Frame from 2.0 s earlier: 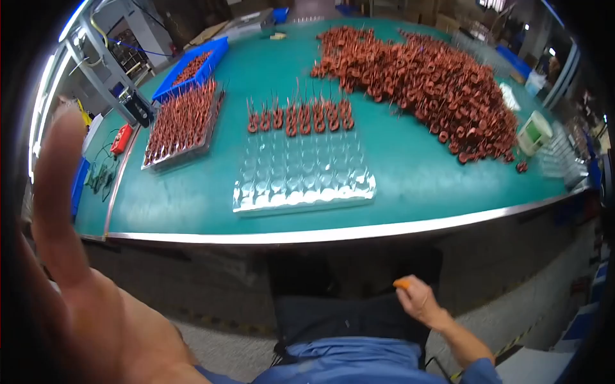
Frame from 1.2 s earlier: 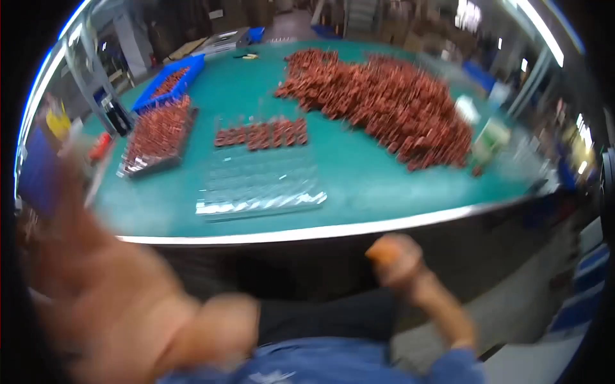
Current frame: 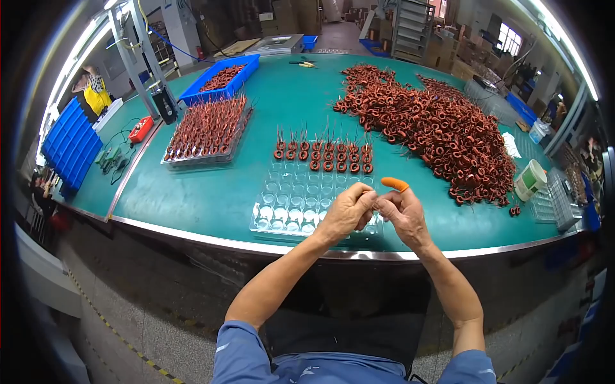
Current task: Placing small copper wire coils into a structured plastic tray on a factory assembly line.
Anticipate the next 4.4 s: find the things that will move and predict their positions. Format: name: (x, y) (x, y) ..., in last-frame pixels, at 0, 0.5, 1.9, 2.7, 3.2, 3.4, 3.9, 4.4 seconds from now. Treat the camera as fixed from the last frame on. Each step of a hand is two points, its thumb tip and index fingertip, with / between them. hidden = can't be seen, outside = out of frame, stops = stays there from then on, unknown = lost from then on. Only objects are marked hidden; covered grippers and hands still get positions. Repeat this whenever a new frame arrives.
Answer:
copper wire ring coil: (375, 204) (376, 233) (353, 259) (345, 274) (348, 282) (350, 290) (346, 282) (355, 292)
left hand: (373, 192)/(375, 199) (379, 227)/(379, 227) (353, 261)/(359, 256) (338, 274)/(347, 269) (356, 284)/(363, 274) (355, 291)/(364, 281) (352, 283)/(358, 276) (358, 305)/(357, 285)
right hand: (382, 200)/(382, 186) (384, 221)/(376, 222) (375, 243)/(373, 238) (366, 252)/(360, 250) (370, 273)/(375, 264) (381, 272)/(375, 269) (379, 262)/(373, 255) (370, 281)/(366, 283)

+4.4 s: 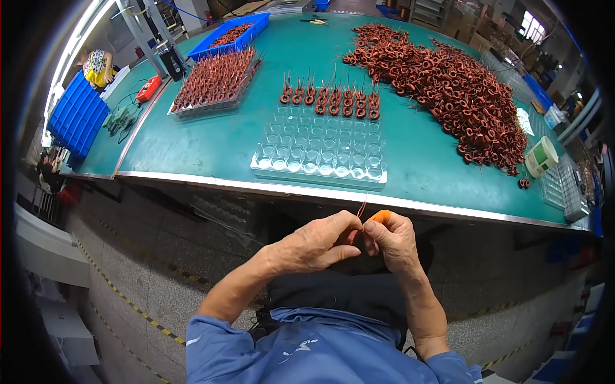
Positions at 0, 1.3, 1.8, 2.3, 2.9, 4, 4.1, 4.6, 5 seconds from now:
copper wire ring coil: (354, 234) (361, 230) (342, 206) (317, 103) (307, 109) stops
copper wire ring coil: hidden hidden hidden hidden hidden hidden hidden (468, 102) (388, 126)
left hand: (356, 248)/(356, 226) (354, 234)/(359, 227) (337, 219)/(336, 201) (330, 181)/(322, 160) (317, 182)/(315, 163) (377, 249)/(377, 250) (382, 239)/(382, 239) (359, 265)/(366, 252) (331, 194)/(343, 155)
right hand: (370, 222)/(366, 226) (378, 212)/(371, 214) (354, 189)/(354, 191) (316, 86)/(318, 87) (365, 107)/(364, 101) (469, 124)/(469, 111) (462, 121)/(458, 108) (474, 89)/(471, 92) (401, 109)/(393, 112)

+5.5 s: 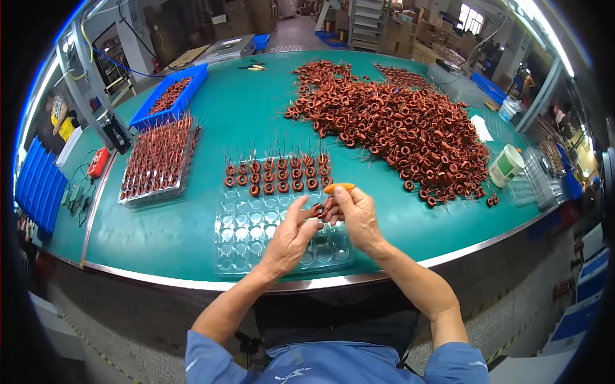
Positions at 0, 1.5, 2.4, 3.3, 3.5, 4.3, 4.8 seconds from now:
copper wire ring coil: (319, 211) (304, 230) (317, 259) (302, 257) (310, 261) (311, 266) (297, 261)
left hand: (314, 223)/(308, 203) (298, 229)/(298, 216) (305, 248)/(327, 264) (303, 255)/(300, 242) (309, 265)/(311, 245) (309, 271)/(302, 264) (302, 259)/(301, 242)
right hand: (337, 188)/(326, 193) (326, 223)/(317, 224) (338, 237)/(330, 240) (313, 250)/(306, 258) (320, 253)/(316, 262) (321, 257)/(319, 256) (314, 253)/(316, 258)

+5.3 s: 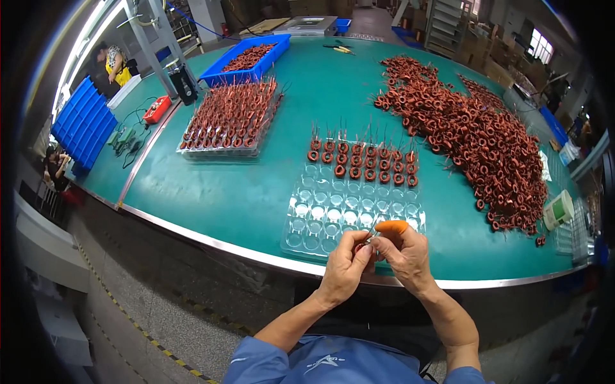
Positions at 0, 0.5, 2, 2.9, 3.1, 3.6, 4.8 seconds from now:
copper wire ring coil: (362, 250) (333, 160) (326, 170) stops
copper wire ring coil: hidden hidden hidden (431, 252) hidden hidden (413, 282)
left hand: (368, 246)/(368, 236) (373, 253)/(368, 238) (373, 244)/(371, 242) (407, 258)/(416, 252) (437, 292)/(440, 282) (419, 276)/(420, 275) (422, 291)/(425, 273)
right hand: (376, 238)/(379, 229) (333, 152)/(337, 150) (482, 125)/(481, 121) (429, 243)/(425, 234) (457, 266)/(453, 258) (441, 271)/(445, 264) (430, 279)/(422, 277)

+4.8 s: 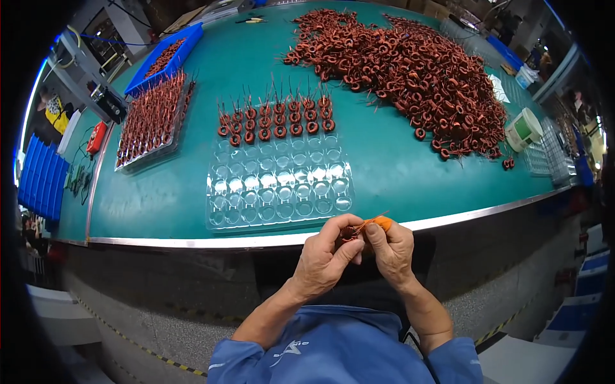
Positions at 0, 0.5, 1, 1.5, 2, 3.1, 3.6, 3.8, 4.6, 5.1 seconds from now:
copper wire ring coil: (348, 233) (354, 241) (353, 253) (375, 239) (371, 244) (341, 231) (327, 231) (318, 237) (325, 250) (294, 226)
left hand: (359, 242)/(359, 220) (363, 250)/(362, 227) (342, 247)/(350, 241) (351, 243)/(356, 221) (369, 257)/(371, 233) (346, 235)/(349, 215) (331, 231)/(336, 229) (331, 240)/(331, 228) (332, 255)/(331, 244) (311, 233)/(305, 218)
right hand: (368, 226)/(361, 226) (378, 228)/(378, 236) (365, 233)/(356, 234) (373, 222)/(368, 220) (384, 235)/(376, 245) (357, 225)/(352, 208) (351, 204)/(341, 214) (349, 209)/(343, 218) (349, 216)/(351, 221) (320, 218)/(319, 202)

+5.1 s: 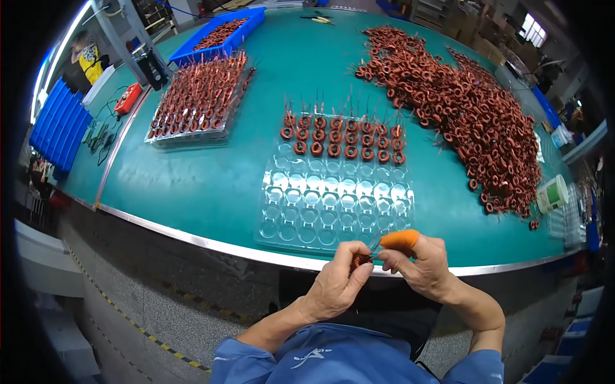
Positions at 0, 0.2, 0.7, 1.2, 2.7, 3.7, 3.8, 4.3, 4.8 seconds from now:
copper wire ring coil: (359, 261) (359, 253) (354, 242) (283, 148) stops
copper wire ring coil: hidden hidden hidden hidden hidden (417, 212) (425, 229) (400, 230) (402, 225)
left hand: (368, 267)/(363, 251) (366, 258)/(361, 243) (362, 251)/(355, 224) (366, 262)/(371, 234) (354, 255)/(361, 246) (416, 221)/(421, 212) (424, 236)/(424, 226) (403, 209)/(410, 217) (391, 230)/(403, 213)
right hand: (382, 255)/(385, 240) (377, 242)/(380, 228) (367, 230)/(363, 220) (287, 139)/(285, 135) (451, 139)/(449, 137) (435, 198)/(427, 184) (430, 224)/(423, 218) (421, 231)/(421, 225) (429, 209)/(415, 217)

